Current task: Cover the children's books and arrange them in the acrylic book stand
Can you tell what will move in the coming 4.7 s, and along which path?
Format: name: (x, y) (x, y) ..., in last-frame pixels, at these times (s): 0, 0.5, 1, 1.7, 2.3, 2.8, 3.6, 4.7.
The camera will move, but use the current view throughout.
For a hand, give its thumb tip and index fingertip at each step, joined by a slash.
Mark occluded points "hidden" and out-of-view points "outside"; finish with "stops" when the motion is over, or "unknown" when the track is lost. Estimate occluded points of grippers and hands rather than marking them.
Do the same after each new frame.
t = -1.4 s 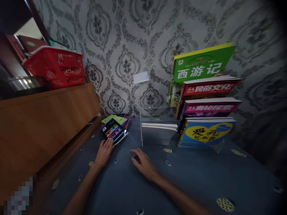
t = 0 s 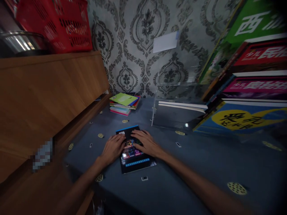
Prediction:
left hand: (125, 142)/(127, 139) (124, 142)/(125, 137) (128, 137)/(128, 134) (132, 133)/(137, 129) (132, 133)/(138, 128) (132, 134)/(139, 130) (133, 134)/(139, 131) (143, 160)/(149, 158)
right hand: (133, 143)/(130, 136) (134, 135)/(132, 127) (134, 134)/(134, 126) (135, 133)/(135, 124) (141, 133)/(138, 124) (143, 131)/(140, 124) (144, 131)/(141, 124) (143, 132)/(138, 127)

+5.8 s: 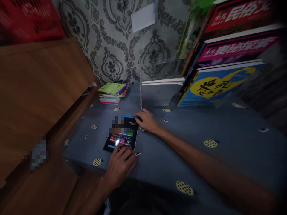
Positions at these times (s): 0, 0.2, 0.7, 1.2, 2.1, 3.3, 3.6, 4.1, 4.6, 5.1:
blue Earth children's book with black back cover: (122, 134) (122, 135) (121, 134) (122, 136) (122, 133) (140, 125) (143, 131) (142, 136) stops
left hand: (135, 157)/(136, 159) (124, 156)/(128, 157) (100, 143)/(102, 136) (113, 156)/(118, 148) (124, 148)/(125, 133) (125, 112)/(130, 114) (132, 118)/(133, 119) (128, 127)/(130, 117) (128, 127)/(128, 115) (128, 127)/(128, 116)
right hand: (136, 119)/(133, 118) (142, 123)/(139, 123) (141, 127)/(139, 126) (140, 129)/(137, 127) (137, 138)/(133, 132) (150, 123)/(145, 124) (150, 123)/(148, 121) unknown

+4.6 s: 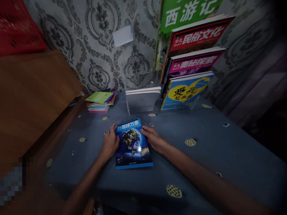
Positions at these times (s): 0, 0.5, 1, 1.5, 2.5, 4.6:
left hand: (117, 135)/(116, 123) (117, 135)/(116, 124) (117, 135)/(116, 124) (117, 135)/(116, 124) (126, 130)/(126, 120) (118, 123)/(118, 123)
right hand: (137, 130)/(135, 127) (138, 128)/(137, 128) (138, 128)/(136, 128) (138, 128)/(136, 128) (138, 128)/(136, 128) (140, 124)/(137, 127)

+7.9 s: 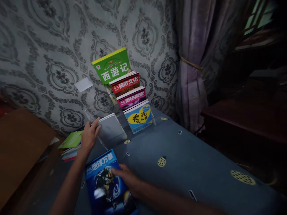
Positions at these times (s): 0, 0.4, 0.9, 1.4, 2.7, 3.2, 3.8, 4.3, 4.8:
blue Earth children's book with black back cover: (108, 185) (110, 180) (110, 169) (108, 135) (110, 141) (110, 135) (105, 124) (109, 130) (110, 132)
left hand: (99, 125)/(98, 118) (96, 125)/(99, 118) (95, 125)/(99, 122) (95, 125)/(98, 124) (104, 147)/(106, 143) unknown
right hand: (110, 170)/(108, 171) (112, 163)/(112, 160) (114, 156)/(116, 156) (115, 134)/(117, 133) (117, 139)/(120, 140) (119, 133)/(118, 131) (114, 121)/(114, 121) (119, 126)/(119, 125) (120, 128)/(122, 128)

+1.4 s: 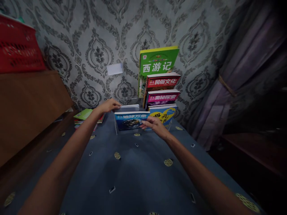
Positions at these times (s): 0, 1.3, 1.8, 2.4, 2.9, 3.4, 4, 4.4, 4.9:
blue Earth children's book with black back cover: (132, 121) (127, 127) (128, 122) (130, 111) (129, 118) (128, 119) stops
left hand: (119, 108)/(121, 108) (120, 130)/(121, 127) unknown
right hand: (141, 122)/(140, 122) (136, 128)/(136, 129) (136, 123)/(136, 121) (140, 111)/(140, 111) (139, 117)/(139, 116) (139, 120)/(139, 120) (138, 121)/(138, 122) (138, 117)/(138, 116) (138, 115)/(138, 112)

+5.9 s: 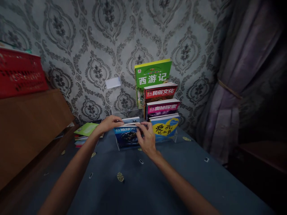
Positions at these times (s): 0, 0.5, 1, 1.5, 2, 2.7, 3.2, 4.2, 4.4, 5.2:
thin gray book: (127, 125) (129, 123) (129, 121) (120, 107) (126, 106) (129, 120) (129, 121) hidden hidden hidden
left hand: (125, 124)/(124, 126) (124, 123)/(123, 125) (121, 123)/(123, 125) (110, 93)/(111, 95) (116, 89)/(116, 93) (128, 116)/(124, 117) (129, 123)/(124, 125) (117, 124)/(118, 121) (118, 123)/(118, 120) (115, 128)/(117, 127)
right hand: (139, 129)/(135, 125) (139, 129)/(134, 123) (137, 127)/(134, 121) (135, 125)/(139, 116) (136, 132)/(137, 129) (136, 138)/(143, 124) (139, 139)/(141, 126) (137, 131)/(138, 125) (138, 130)/(137, 125) (137, 133)/(139, 124)

